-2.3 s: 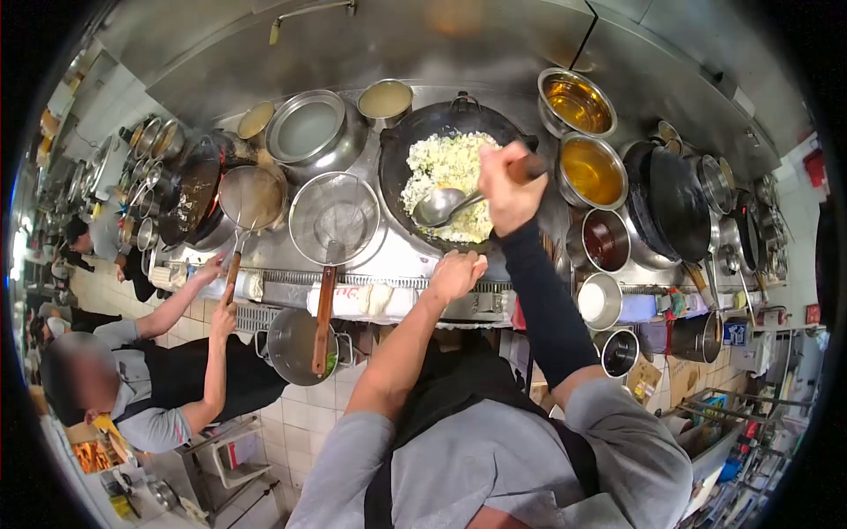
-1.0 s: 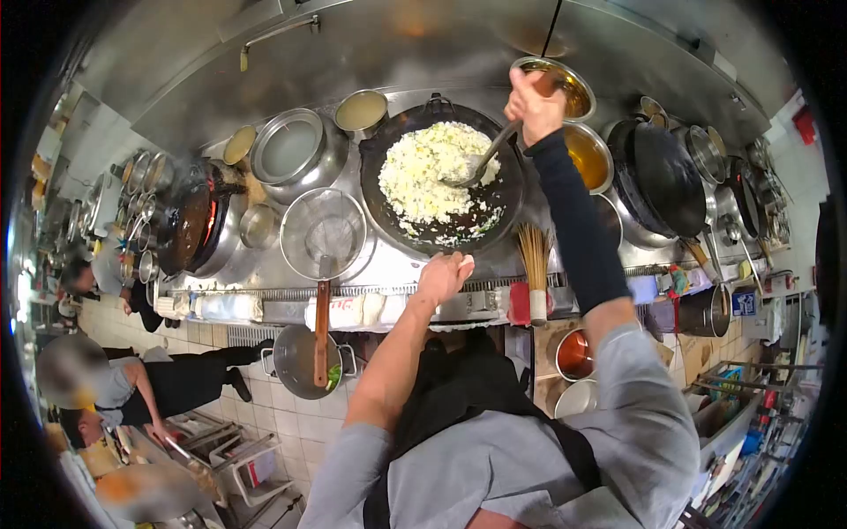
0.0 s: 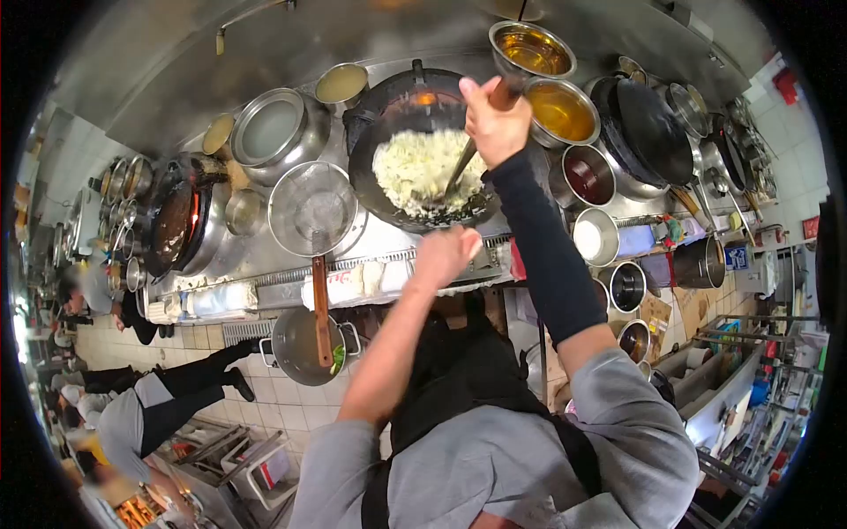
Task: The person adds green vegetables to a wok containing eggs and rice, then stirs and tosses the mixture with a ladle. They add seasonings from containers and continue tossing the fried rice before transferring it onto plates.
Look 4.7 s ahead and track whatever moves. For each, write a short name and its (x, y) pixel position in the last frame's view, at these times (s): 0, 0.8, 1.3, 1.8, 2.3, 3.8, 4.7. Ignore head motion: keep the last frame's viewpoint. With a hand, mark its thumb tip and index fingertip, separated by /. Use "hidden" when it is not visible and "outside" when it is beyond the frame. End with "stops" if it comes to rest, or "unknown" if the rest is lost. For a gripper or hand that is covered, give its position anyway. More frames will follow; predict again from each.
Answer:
large black wok: (423, 169) (435, 185) (432, 149) (424, 136) (424, 136) (427, 138) (428, 143)
metal ladle with wooden grip: (467, 156) (496, 140) (500, 95) (453, 106) (457, 81) (466, 121) (454, 141)
small pale folded cloth: (474, 246) (477, 253) (465, 225) (462, 214) stops
left hand: (474, 242)/(459, 247) (480, 250)/(463, 253) (472, 228)/(458, 232) (472, 216)/(458, 221) stops
right hand: (471, 76)/(486, 96) (507, 53)/(521, 73) (517, 2)/(532, 24) (448, 46)/(460, 63) (442, 26)/(452, 43) (476, 88)/(488, 103) (433, 84)/(447, 100)

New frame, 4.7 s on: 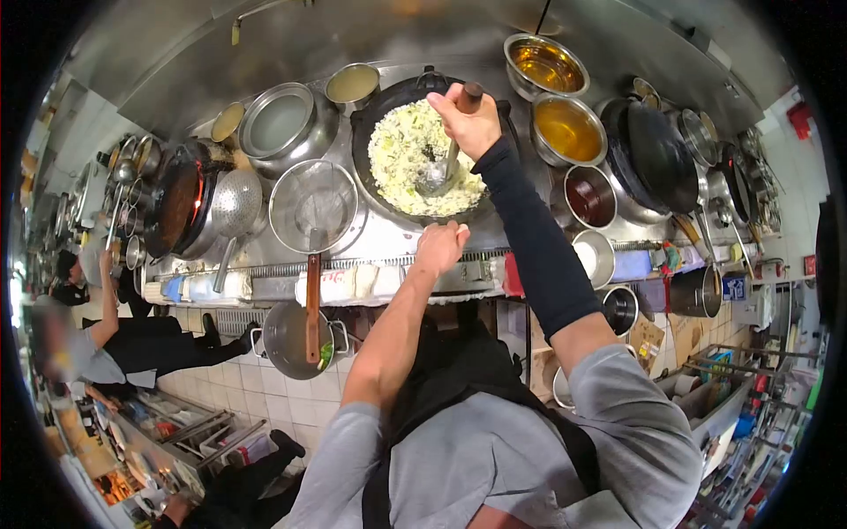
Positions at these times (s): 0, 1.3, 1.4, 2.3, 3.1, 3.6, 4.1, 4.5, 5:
large black wok: (430, 153) (431, 210) (437, 226) (430, 144) (428, 144) (428, 145) (429, 146) (431, 146) (436, 144)
metal ladle with wooden grip: (451, 156) (467, 156) (482, 151) (463, 125) (459, 100) (430, 111) (426, 145) (440, 164) (485, 144)
small pale folded cloth: (461, 230) (467, 294) (469, 316) (461, 227) stops
left hand: (470, 233)/(455, 238) (473, 299)/(459, 295) (474, 315)/(458, 310) (468, 230)/(455, 230) stops
right hand: (435, 97)/(448, 114) (509, 88)/(520, 112) (532, 72)/(541, 98) (453, 64)/(465, 78) (469, 45)/(477, 62) (421, 47)/(435, 62) (427, 84)/(440, 106) (454, 140)/(465, 156) (509, 125)/(516, 141)

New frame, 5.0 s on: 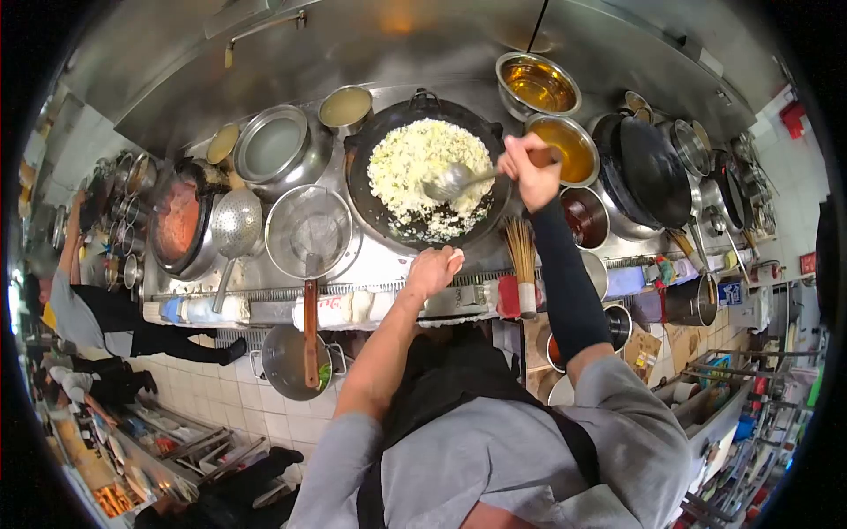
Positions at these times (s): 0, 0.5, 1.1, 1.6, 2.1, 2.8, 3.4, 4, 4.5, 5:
large black wok: (429, 172) (434, 173) (455, 218) (432, 222) (424, 213) (431, 208) (426, 169) stops
metal ladle with wooden grip: (476, 177) (489, 145) (485, 181) (482, 234) (456, 213) (489, 161) (461, 152) (451, 128) (422, 131) (407, 185)
small pale folded cloth: (455, 255) (456, 258) (461, 282) (464, 294) (463, 299) (455, 301) (457, 253) stops
left hand: (461, 259)/(448, 262) (465, 261)/(451, 256) (465, 276)/(448, 283) (464, 287)/(453, 289) (463, 301)/(447, 299) (459, 302)/(444, 300) (462, 255)/(448, 257) stops
right hand: (501, 158)/(507, 174) (486, 103)/(498, 119) (459, 157)/(463, 178) (468, 148)/(483, 176) (472, 139)/(485, 159) (527, 97)/(540, 117) (468, 90)/(479, 107) (460, 73)/(466, 91) (431, 78)/(437, 94) (419, 129)/(431, 150)

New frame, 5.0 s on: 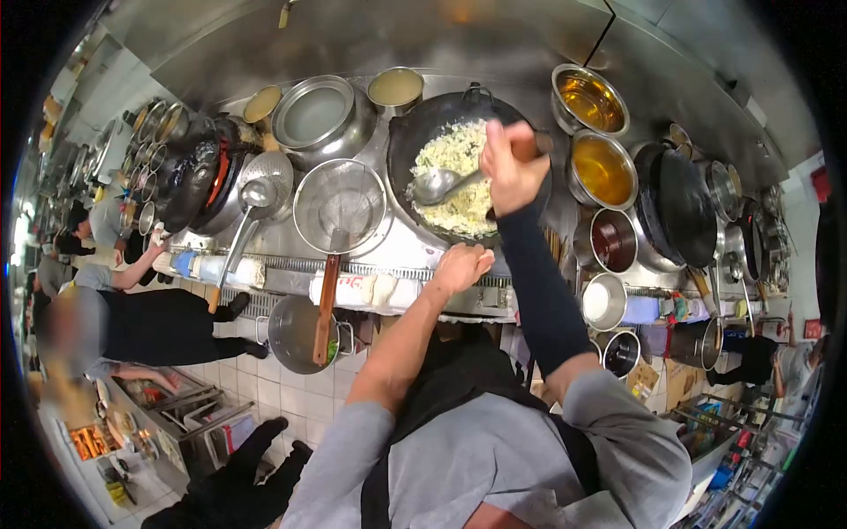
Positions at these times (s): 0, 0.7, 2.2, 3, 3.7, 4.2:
large black wok: (467, 169) (466, 170) (460, 214) (463, 235) (464, 187) (473, 171)
metal ladle with wooden grip: (463, 181) (492, 197) (501, 227) (520, 221) (505, 199) (499, 215)
small pale folded cloth: (486, 255) (486, 256) (494, 291) (484, 328) (477, 288) (477, 257)
left hand: (491, 259)/(479, 259) (492, 261)/(478, 261) (498, 282)/(478, 284) (484, 322)/(469, 319) (484, 296)/(468, 291) (482, 262)/(468, 260)
right hand: (486, 127)/(493, 150) (507, 178)/(512, 195) (508, 150)/(517, 174) (573, 130)/(577, 156) (558, 163)/(562, 178) (491, 247)/(489, 249)

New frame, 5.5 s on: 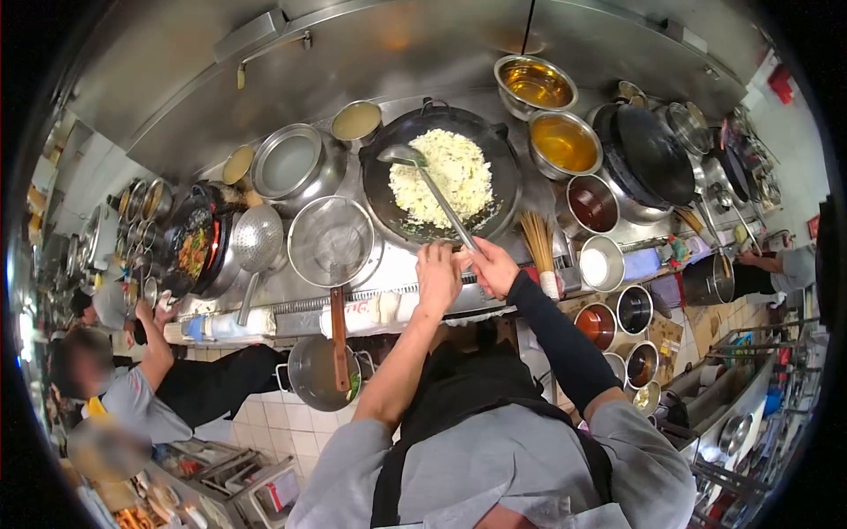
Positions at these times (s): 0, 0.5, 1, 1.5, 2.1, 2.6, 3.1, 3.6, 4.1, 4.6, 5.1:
large black wok: (439, 176) (447, 173) (447, 175) (444, 177) (445, 190) (447, 217) (443, 178) (449, 175) (450, 173) (449, 201) (447, 217)
metal ladle with wooden grip: (439, 198) (534, 217) (494, 210) (471, 195) (480, 241) (496, 221) (472, 208) (470, 198) (550, 210) (481, 229) (483, 225)
small pale folded cloth: (461, 258) (456, 258) (469, 253) (470, 254) (470, 264) (477, 306) (466, 254) (466, 249) (467, 251) (470, 270) (470, 303)
left hand: (456, 262)/(450, 248) (409, 314)/(398, 305) (468, 252)/(461, 256) (469, 259)/(467, 259) (475, 261)/(463, 266) (479, 311)/(468, 313) (468, 250)/(460, 258) (464, 255)/(462, 252) (465, 255)/(459, 249) (477, 263)/(463, 270) (476, 307)/(463, 308)
right hand: (470, 255)/(463, 244) (583, 262)/(578, 243) (533, 250)/(533, 239) (496, 241)/(496, 236) (521, 296)/(512, 271) (533, 278)/(534, 260) (495, 267)/(503, 251) (495, 262)/(492, 251) (605, 247)/(597, 227) (533, 294)/(530, 270) (517, 295)/(520, 275)

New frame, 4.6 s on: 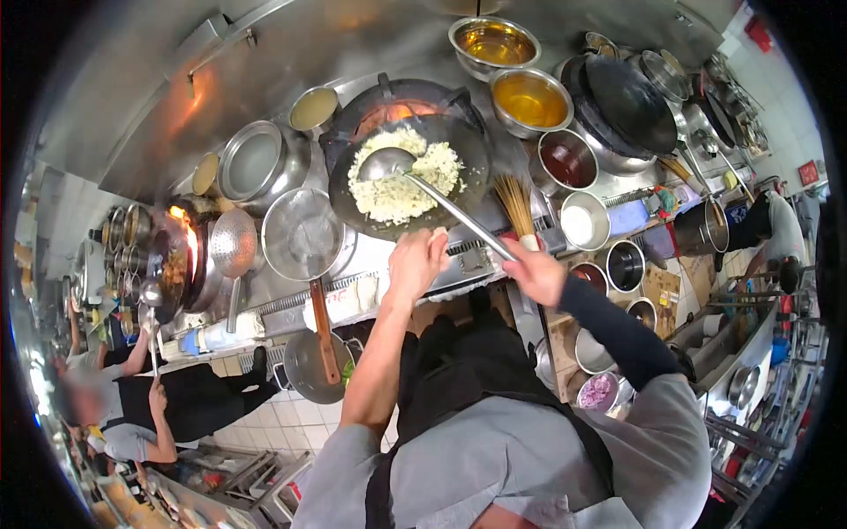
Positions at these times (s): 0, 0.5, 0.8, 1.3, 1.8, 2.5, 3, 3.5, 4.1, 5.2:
large black wok: (409, 176) (410, 193) (400, 157) (404, 150) (407, 149) (410, 174) (404, 151) stops
metal ladle with wooden grip: (443, 201) (447, 197) (497, 206) (456, 184) (445, 163) (454, 184) (468, 169) (436, 163) (440, 212) (453, 192)
small pale folded cloth: (438, 246) (446, 279) (436, 228) (439, 224) (440, 225) (455, 262) (439, 225) stops
left hand: (443, 237)/(431, 247) (452, 283)/(439, 285) (440, 230)/(428, 236) (444, 225)/(432, 234) (447, 223)/(433, 234) (460, 266)/(447, 268) (445, 227)/(433, 232) (447, 227)/(433, 234) (449, 230)/(433, 237) (440, 230)/(428, 235)
right hand: (508, 263)/(502, 238) (492, 266)/(494, 244) (552, 256)/(547, 228) (511, 222)/(504, 201) (483, 204)/(483, 191) (501, 236)/(502, 234) (508, 217)/(509, 202) (467, 208)/(469, 197) (488, 253)/(477, 232) (494, 249)/(495, 229)

